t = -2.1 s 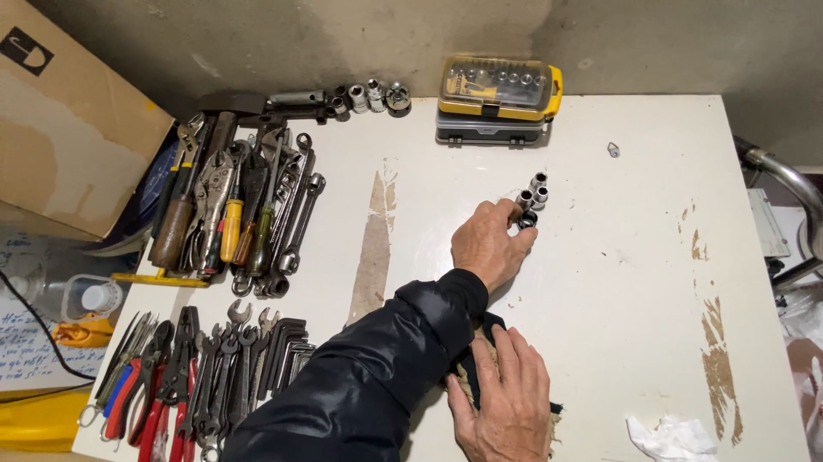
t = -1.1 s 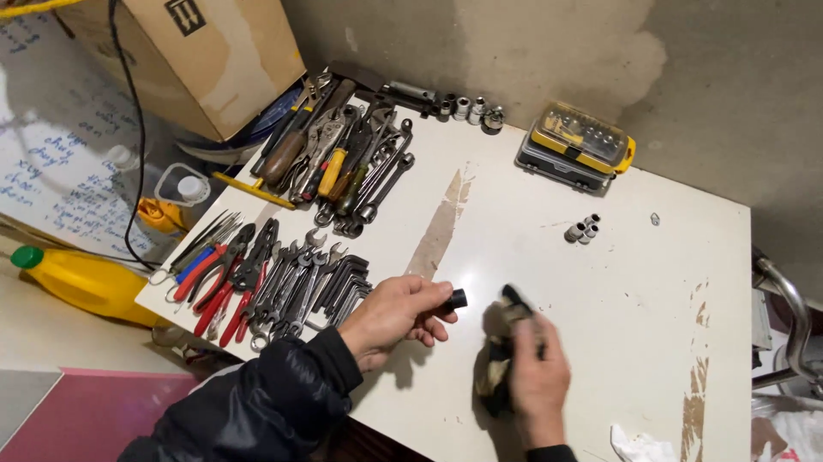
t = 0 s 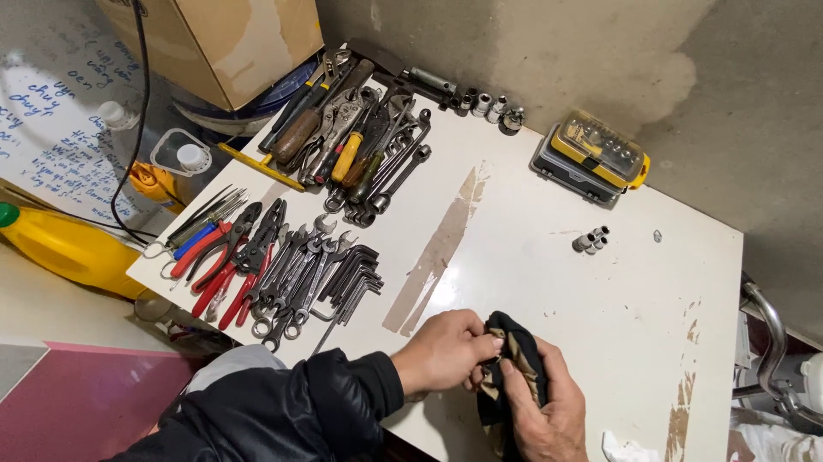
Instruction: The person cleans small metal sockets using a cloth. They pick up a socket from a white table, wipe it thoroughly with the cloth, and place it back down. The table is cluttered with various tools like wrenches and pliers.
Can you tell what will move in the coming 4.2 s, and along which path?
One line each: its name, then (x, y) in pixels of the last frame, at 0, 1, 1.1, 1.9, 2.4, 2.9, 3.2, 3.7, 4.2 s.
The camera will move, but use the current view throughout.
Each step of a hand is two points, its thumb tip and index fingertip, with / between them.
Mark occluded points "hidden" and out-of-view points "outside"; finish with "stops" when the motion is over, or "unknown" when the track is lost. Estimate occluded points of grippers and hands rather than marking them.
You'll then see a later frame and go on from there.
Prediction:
small dark metal socket: hidden (495, 309) (492, 302) (475, 273) (491, 295) (499, 309) (481, 289) hidden hidden
black and tan camouflage cloth: (512, 370) (533, 350) (539, 348) (493, 341) (488, 328) (491, 331) (499, 332) (512, 326) (503, 359)
left hand: (501, 338)/(487, 351) (493, 300)/(498, 312) (490, 290)/(492, 302) (470, 258)/(483, 268) (484, 279)/(502, 288) (493, 292)/(507, 301) (477, 279)/(485, 287) (504, 312)/(501, 322) (512, 333)/(500, 340)
right hand: (507, 364)/(512, 339) (573, 340)/(559, 319) (575, 342)/(569, 326) (526, 378)/(522, 362) (483, 357)/(487, 344) (474, 352)/(472, 358) (531, 342)/(521, 345) (520, 359)/(521, 338) (518, 354)/(522, 338)

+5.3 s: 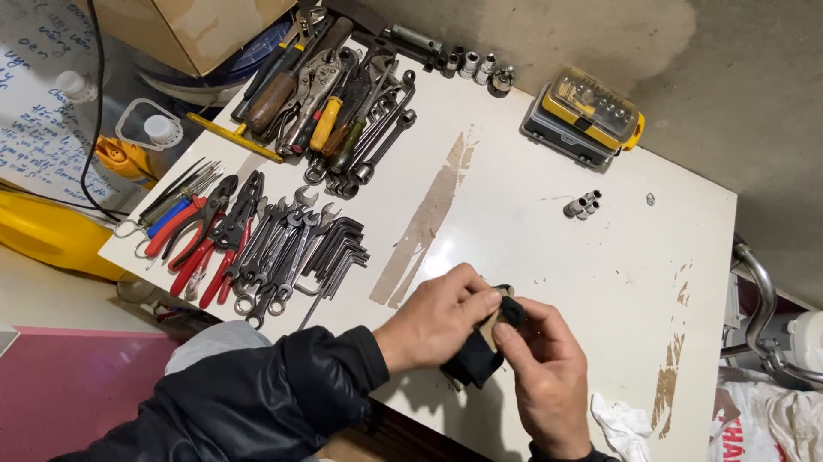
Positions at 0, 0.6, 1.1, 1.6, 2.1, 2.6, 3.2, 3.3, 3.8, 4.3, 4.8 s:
small dark metal socket: hidden (500, 297) (502, 303) (503, 308) (505, 314) (511, 312) (510, 313) hidden hidden hidden hidden
black and tan camouflage cloth: (485, 338) (505, 332) (513, 331) (508, 330) (513, 332) (511, 329) (508, 328) (502, 330) (501, 336) (505, 336) (509, 338)
left hand: (497, 297)/(487, 307) (497, 303)/(492, 291) (511, 335)/(504, 312) (500, 332)/(501, 313) (509, 331)/(504, 307) (502, 305)/(496, 307) (506, 316)/(499, 312) (504, 311)/(496, 312) (506, 321)/(493, 313) (512, 326)/(500, 323) (510, 334)/(499, 325)
right hand: (502, 329)/(505, 304) (548, 309)/(540, 300) (533, 307)/(536, 300) (531, 310)/(535, 306) (531, 315)/(538, 307) (543, 315)/(548, 304) (534, 315)/(544, 289) (521, 317)/(520, 290) (516, 314)/(508, 303) (532, 310)/(523, 303) (533, 304)/(523, 300)

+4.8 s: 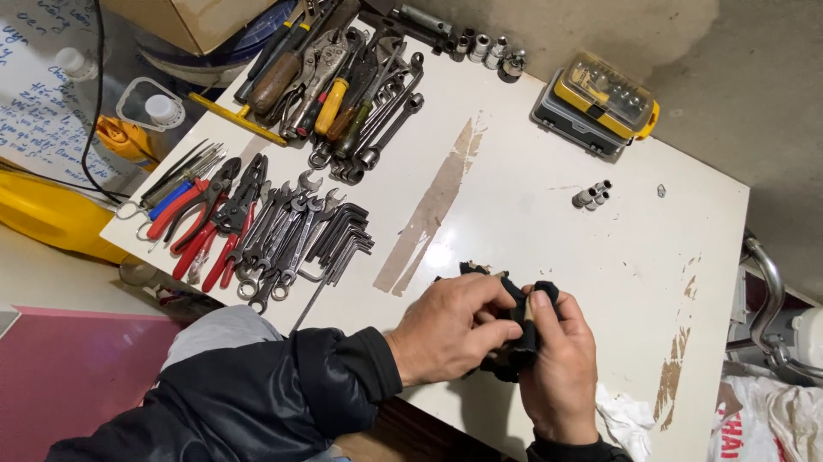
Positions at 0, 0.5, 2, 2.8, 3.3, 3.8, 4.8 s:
black and tan camouflage cloth: (514, 329) (502, 329) (499, 327) (517, 325) (516, 319) (508, 312) (515, 320)
left hand: (518, 325)/(505, 315) (510, 305)/(503, 303) (508, 302)/(496, 306) (515, 325)/(507, 306) (519, 306)/(509, 311) (510, 305)/(502, 305) (511, 311)/(502, 301)
right hand: (540, 295)/(529, 291) (525, 309)/(519, 294) (519, 309)/(510, 287) (543, 302)/(531, 286) (540, 309)/(538, 291) (523, 312)/(516, 291) (554, 308)/(550, 286)

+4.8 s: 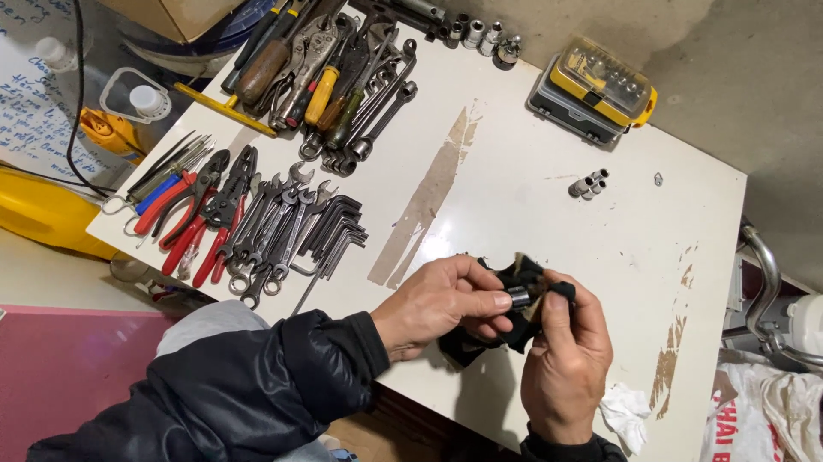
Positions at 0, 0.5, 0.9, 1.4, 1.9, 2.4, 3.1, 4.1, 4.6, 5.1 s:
small dark metal socket: (517, 296) (507, 298) (508, 294) (509, 289) (518, 303) (503, 307) (494, 298) hidden hidden hidden
black and tan camouflage cloth: (512, 312) (510, 307) (502, 305) (510, 315) (513, 325) (511, 327) (506, 321) (500, 328) (499, 337) (502, 337)
left hand: (508, 303)/(498, 293) (506, 288)/(505, 296) (501, 292)/(501, 291) (504, 301)/(497, 285) (510, 314)/(506, 297) (513, 320)/(506, 306) (498, 306)/(499, 289) (502, 301)/(499, 301) (503, 318)/(499, 306) (513, 323)/(508, 324)
right hand: (551, 300)/(547, 277) (526, 305)/(522, 283) (523, 307)/(518, 279) (552, 296)/(546, 271) (549, 295)/(538, 276) (525, 300)/(517, 282) (521, 301)/(516, 277) (517, 304)/(510, 294) (524, 292)/(512, 307) (538, 300)/(520, 319)

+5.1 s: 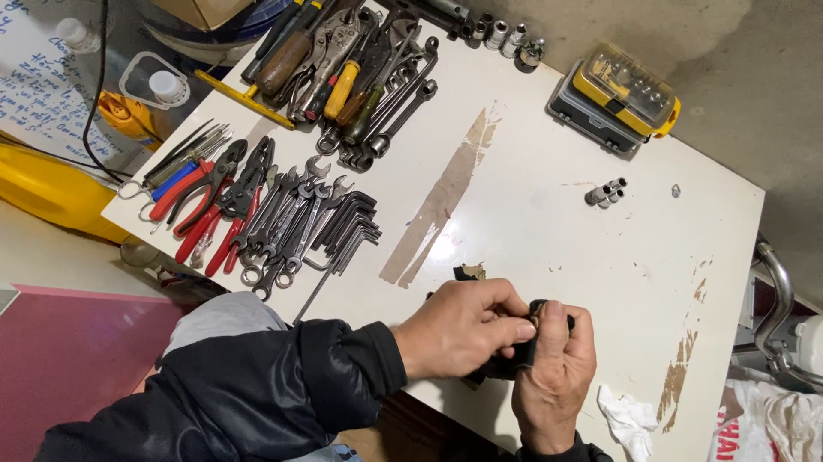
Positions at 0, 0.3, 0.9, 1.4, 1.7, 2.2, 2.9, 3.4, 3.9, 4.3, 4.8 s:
left hand: (530, 328)/(525, 329) (529, 339)/(531, 325) (524, 301)/(521, 308) (521, 283)/(516, 303) (517, 287)/(520, 291) (520, 296)/(522, 290) (515, 302)/(517, 299) (514, 301)/(513, 300) (513, 281)/(502, 303) (523, 300)/(532, 271) (523, 278)/(498, 326)
right hand: (556, 306)/(535, 324) (553, 297)/(544, 333) (591, 306)/(565, 325) (537, 309)/(540, 287) (569, 301)/(567, 291) (540, 309)/(530, 297) (533, 317)/(518, 302) (527, 328)/(514, 306) (521, 330)/(510, 305) (544, 313)/(524, 287) (528, 329)/(515, 312)

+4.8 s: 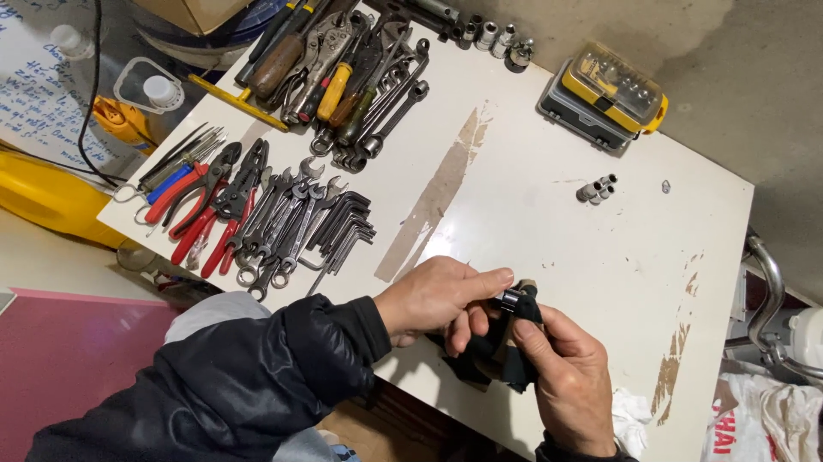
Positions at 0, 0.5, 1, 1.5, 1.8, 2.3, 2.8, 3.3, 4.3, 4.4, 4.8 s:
small dark metal socket: (509, 300) (500, 288) (496, 267) (497, 285) (505, 293) (509, 292) (512, 290) (515, 289) hidden hidden hidden
black and tan camouflage cloth: (503, 339) (499, 337) (514, 326) (507, 324) (513, 330) (520, 325) (534, 311) (527, 310) (513, 320) (519, 313) (511, 317)
left hand: (513, 273)/(490, 321) (514, 304)/(512, 286) (496, 262)/(497, 274) (505, 291)/(502, 285) (509, 304)/(512, 290) (518, 306)/(509, 317) (515, 306)/(525, 299) (512, 292)/(513, 303) (513, 308)/(516, 305) (509, 309)/(509, 311) (502, 271)/(494, 286)
right hand: (519, 324)/(507, 307) (527, 312)/(508, 294) (554, 304)/(570, 288) (504, 327)/(525, 278) (528, 317)/(535, 281) (525, 319)/(538, 289) (557, 307)/(573, 278) (568, 300)/(587, 281) (555, 310)/(556, 296) (561, 309)/(561, 295) (552, 313)/(554, 296)

